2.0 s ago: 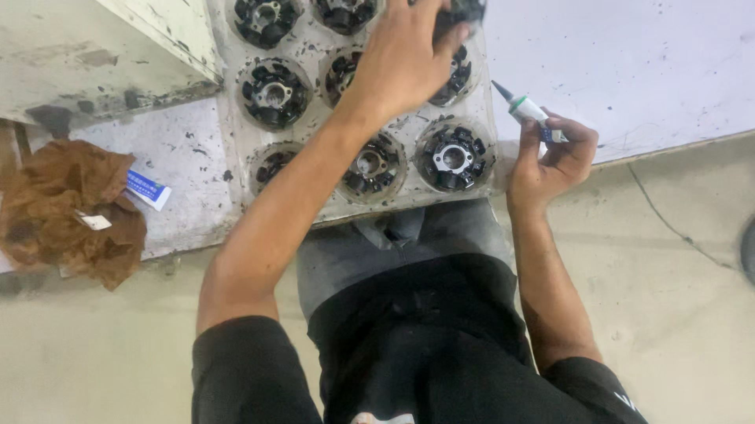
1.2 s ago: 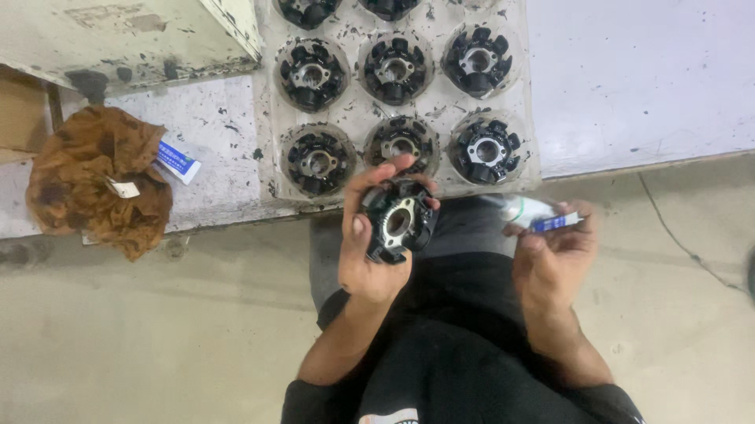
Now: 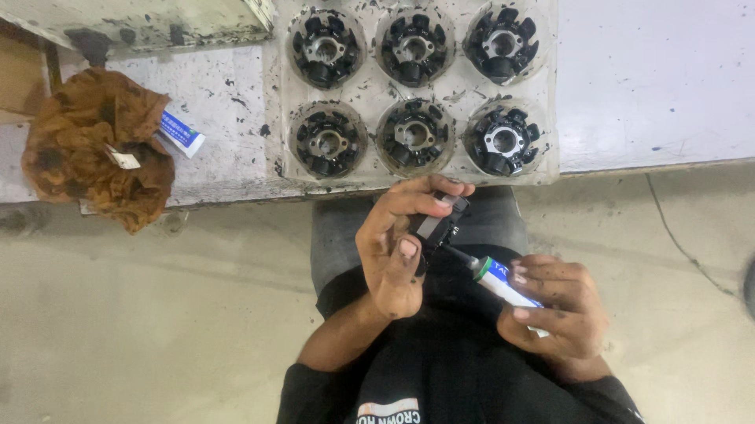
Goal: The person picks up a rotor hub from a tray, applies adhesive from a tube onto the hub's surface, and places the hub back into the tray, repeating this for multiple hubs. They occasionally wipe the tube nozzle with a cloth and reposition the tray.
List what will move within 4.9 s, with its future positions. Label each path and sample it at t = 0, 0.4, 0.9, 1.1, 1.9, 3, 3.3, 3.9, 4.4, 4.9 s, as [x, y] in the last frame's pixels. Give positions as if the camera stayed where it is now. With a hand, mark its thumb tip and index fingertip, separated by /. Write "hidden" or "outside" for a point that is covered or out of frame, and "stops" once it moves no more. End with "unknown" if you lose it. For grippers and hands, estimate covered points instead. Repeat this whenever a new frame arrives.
black rotor hub with metal center: [435, 230] [431, 224] [428, 221] [431, 223] [429, 219] hidden hidden hidden hidden outside
adhesive tube with green band and nozzle: [501, 281] [504, 284] [519, 277] [513, 277] [507, 274] [554, 204] [533, 205] [465, 222] [462, 227] [444, 237]
stained orange cloth: [99, 146] [99, 146] [99, 146] [99, 146] [99, 146] [99, 146] [99, 146] [99, 146] [115, 148] [142, 143]
left hand: [409, 242]/[442, 212] [399, 235]/[435, 210] [377, 214]/[417, 178] [384, 212]/[424, 182] [388, 201]/[427, 183] unknown
right hand: [501, 298]/[518, 306] [503, 294]/[519, 307] [512, 283]/[543, 300] [505, 285]/[532, 303] [511, 282]/[529, 299] [555, 216]/[582, 217] [540, 214]/[567, 213] [474, 231]/[497, 223] [471, 237]/[494, 226] [452, 247]/[474, 236]

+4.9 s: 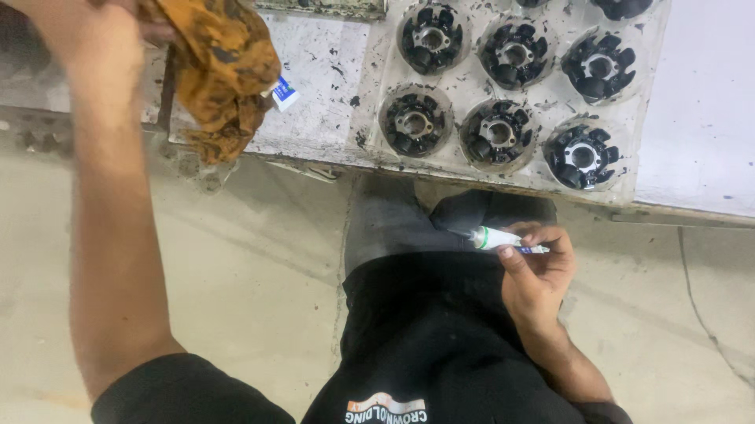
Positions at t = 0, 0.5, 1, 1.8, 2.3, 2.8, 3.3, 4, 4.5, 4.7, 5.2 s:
adhesive tube with green band and nozzle: [497, 239] [470, 249] [392, 186] [387, 211] [386, 230] [388, 244] [396, 242] [403, 232] [399, 246] [400, 248] [406, 246]
stained orange cloth: [237, 92] [268, 92] [305, 140] [331, 172] [345, 176] [349, 186] [359, 189] [368, 191] [371, 183] [373, 183] [380, 180]
right hand: [502, 250]/[527, 244] [473, 259]/[498, 251] [398, 193]/[415, 184] [407, 206]/[398, 197] [411, 230]/[408, 205] [413, 244]/[409, 237] [414, 241]/[412, 232] [398, 241]/[410, 220] [408, 264]/[396, 263] [411, 254]/[399, 266] [417, 245]/[406, 259]

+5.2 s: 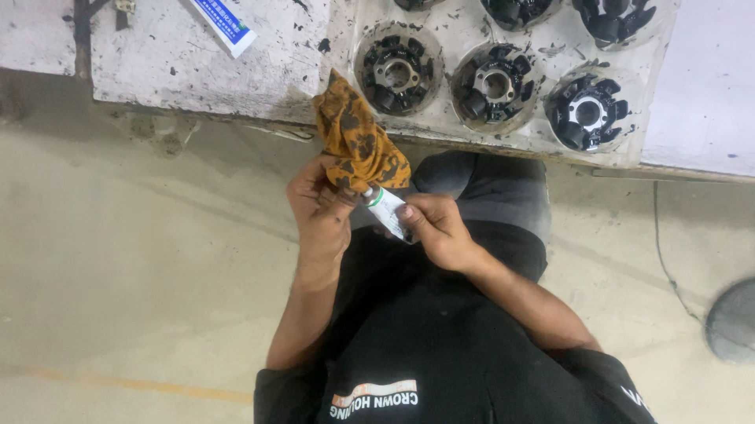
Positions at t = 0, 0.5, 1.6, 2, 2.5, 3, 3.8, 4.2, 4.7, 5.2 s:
adhesive tube with green band and nozzle: [388, 211] [396, 210] [394, 217] [402, 231] [409, 221] [412, 225] [420, 236] [420, 233] [408, 238] [409, 246]
stained orange cloth: [357, 138] [361, 141] [350, 143] [364, 147] [372, 152] [377, 147] [375, 158] [380, 162] [370, 163] [371, 172]
left hand: [357, 185]/[351, 169] [370, 186]/[363, 179] [352, 187]/[345, 170] [354, 185]/[352, 156] [382, 190]/[376, 178] [389, 186]/[382, 176] [373, 199]/[378, 169] [383, 203]/[385, 179] [361, 201]/[363, 174] [361, 219]/[363, 186]
right hand: [400, 209]/[389, 225] [384, 234]/[390, 225] [430, 252]/[407, 217] [439, 266]/[443, 258] [423, 234]/[449, 216] [422, 250]/[409, 232] [431, 268]/[426, 235] [435, 250]/[422, 249] [434, 271]/[448, 255] [423, 270]/[419, 271]

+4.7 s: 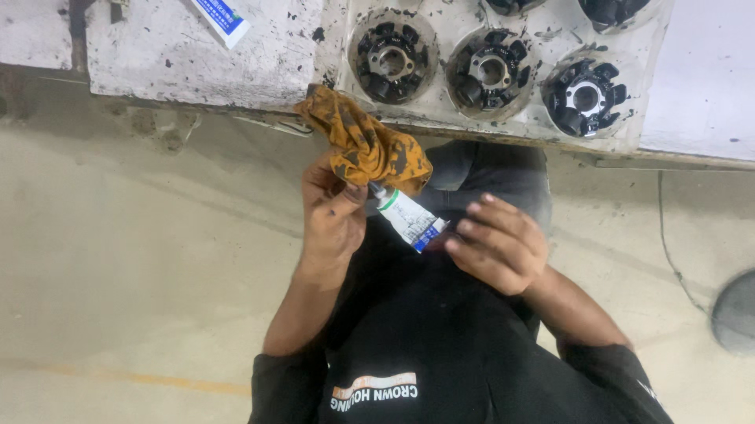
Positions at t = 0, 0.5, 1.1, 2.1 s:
adhesive tube with green band and nozzle: [408, 219] [409, 226] [426, 232] [404, 206]
stained orange cloth: [369, 144] [370, 151] [371, 188] [351, 172]
left hand: [360, 181]/[363, 155] [360, 199]/[362, 167] [373, 261]/[368, 227] [358, 196]/[345, 196]
right hand: [436, 253]/[450, 236] [424, 250]/[420, 251] [454, 237]/[432, 225] [416, 213]/[416, 195]

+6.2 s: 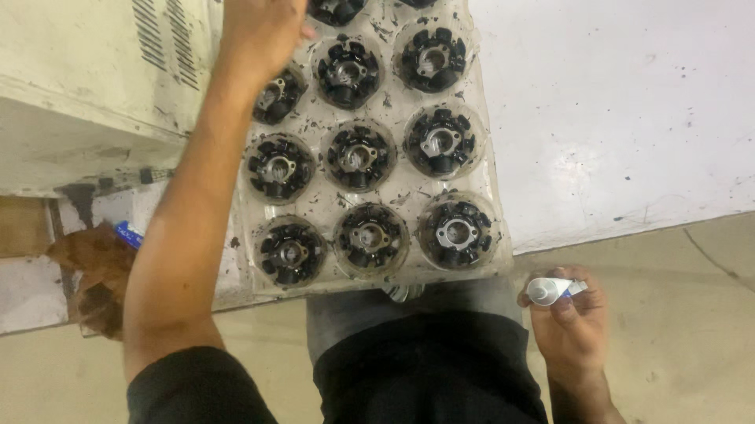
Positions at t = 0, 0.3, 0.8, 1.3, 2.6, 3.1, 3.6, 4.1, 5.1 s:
black rotor hub with metal center: hidden [343, 247] [338, 323] [350, 375] [357, 357] [373, 334] [386, 332] [386, 333] hidden
adhesive tube with green band and nozzle: [552, 290] [530, 310] [464, 343] [470, 360] [469, 365] [485, 368] [471, 382] [472, 388] [567, 291]
right hand: [567, 302]/[560, 281] [542, 324]/[537, 297] [466, 356]/[479, 338] [478, 365]/[489, 360] [479, 372]/[494, 375] [484, 381]/[506, 369] [461, 404]/[488, 403] [458, 401]/[488, 409] [578, 299]/[596, 292]

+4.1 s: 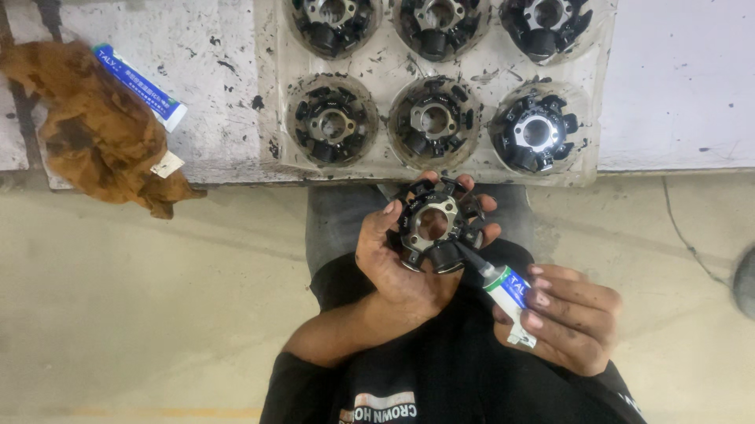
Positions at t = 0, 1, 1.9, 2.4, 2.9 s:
adhesive tube with green band and nozzle: [508, 293] [623, 212] [634, 154] [646, 108] [642, 96]
right hand: [487, 305]/[527, 313] [638, 220]/[653, 217] [646, 162]/[659, 158] [654, 114]/[676, 111] [654, 97]/[673, 94]

